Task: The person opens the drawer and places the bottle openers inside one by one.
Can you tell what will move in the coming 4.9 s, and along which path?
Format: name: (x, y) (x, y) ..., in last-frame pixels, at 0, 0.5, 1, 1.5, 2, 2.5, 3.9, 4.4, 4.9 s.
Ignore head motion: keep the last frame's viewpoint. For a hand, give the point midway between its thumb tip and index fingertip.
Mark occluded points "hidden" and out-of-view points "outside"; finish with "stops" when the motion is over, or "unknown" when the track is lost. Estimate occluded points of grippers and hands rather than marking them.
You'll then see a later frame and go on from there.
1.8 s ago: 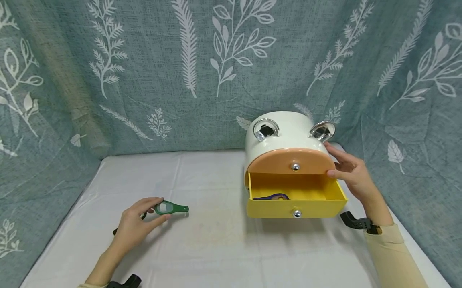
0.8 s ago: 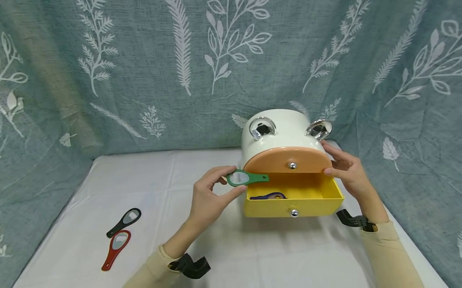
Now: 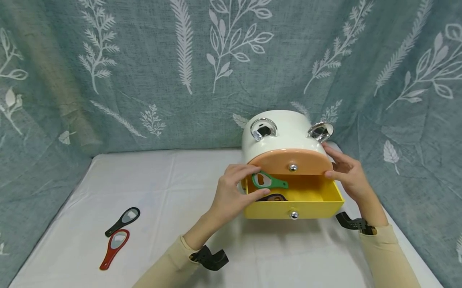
green bottle opener: (269, 182) (269, 196) (269, 196) (269, 196) (269, 196) (269, 196) hidden hidden hidden
yellow drawer: (292, 202) (292, 202) (292, 202) (292, 202) (294, 201) (293, 201) (287, 185) (286, 181) (285, 182)
left hand: (255, 180) (256, 185) (277, 201) (285, 212) (289, 210) (289, 211) (280, 189) (278, 184) (275, 189)

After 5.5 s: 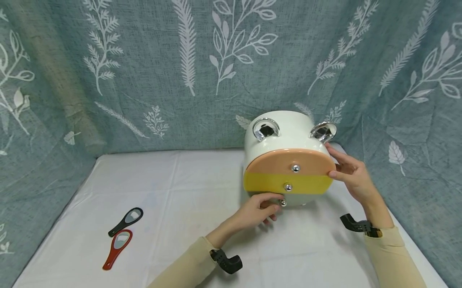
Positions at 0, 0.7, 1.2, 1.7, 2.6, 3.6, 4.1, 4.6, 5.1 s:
black bottle opener: (127, 221) (127, 221) (127, 221) (127, 221) (127, 221) (127, 221) (129, 220) (134, 220) (137, 221)
pale green drawer: (285, 200) (285, 201) (286, 201) (287, 206) (289, 218) stops
left hand: (272, 202) (274, 200) (274, 200) (277, 211) (266, 239) (135, 212) (129, 212) (131, 212) (138, 210)

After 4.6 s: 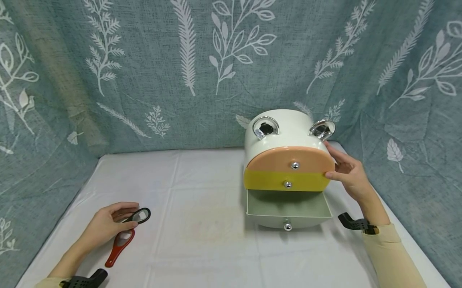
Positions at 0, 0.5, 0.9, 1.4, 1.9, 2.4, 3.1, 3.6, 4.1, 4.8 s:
black bottle opener: (136, 218) (139, 219) (142, 218) (144, 218) (145, 221) (148, 224) (149, 219) (150, 215) (163, 211) (208, 204)
left hand: (133, 211) (139, 209) (143, 212) (145, 212) (148, 216) (149, 218) (150, 215) (151, 211) (163, 207) (207, 202)

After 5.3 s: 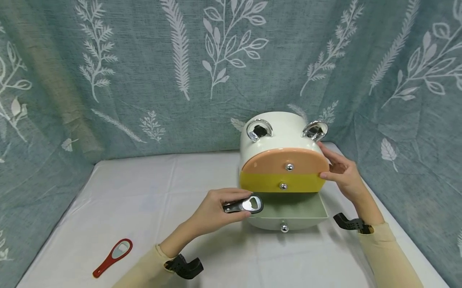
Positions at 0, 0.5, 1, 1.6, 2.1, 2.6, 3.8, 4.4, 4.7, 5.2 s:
black bottle opener: (245, 206) (261, 204) (271, 205) (278, 213) stops
red bottle opener: (114, 256) (114, 256) (114, 256) (114, 256) (114, 256) (114, 256) (124, 244) (127, 243) (127, 245) (128, 247)
left hand: (241, 203) (257, 203) (266, 202) (237, 209) (160, 227) (128, 241) (135, 237) (136, 236) (137, 238) (138, 240)

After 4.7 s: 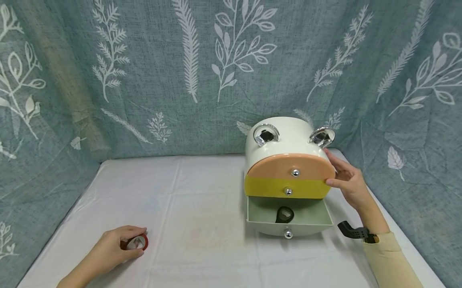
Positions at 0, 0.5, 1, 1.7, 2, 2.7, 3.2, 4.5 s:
red bottle opener: (132, 244) (132, 246) (139, 237) (176, 234) (201, 230) (248, 216) (262, 210) (285, 214)
left hand: (141, 237) (142, 240) (147, 230) (181, 230) (205, 228) (251, 217) (265, 212) (284, 226)

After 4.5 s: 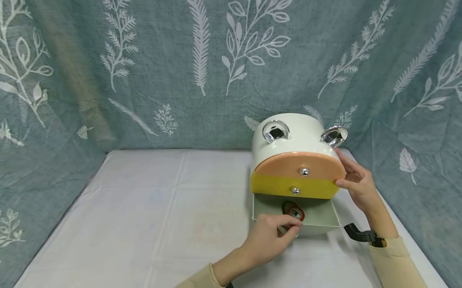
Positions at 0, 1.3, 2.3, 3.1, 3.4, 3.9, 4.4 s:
pale green drawer: (296, 222) (296, 223) (297, 223) (296, 218) (295, 215) (294, 209) (292, 206)
left hand: (291, 226) (292, 233) (294, 233) (293, 227) (292, 223) (290, 216) (288, 211)

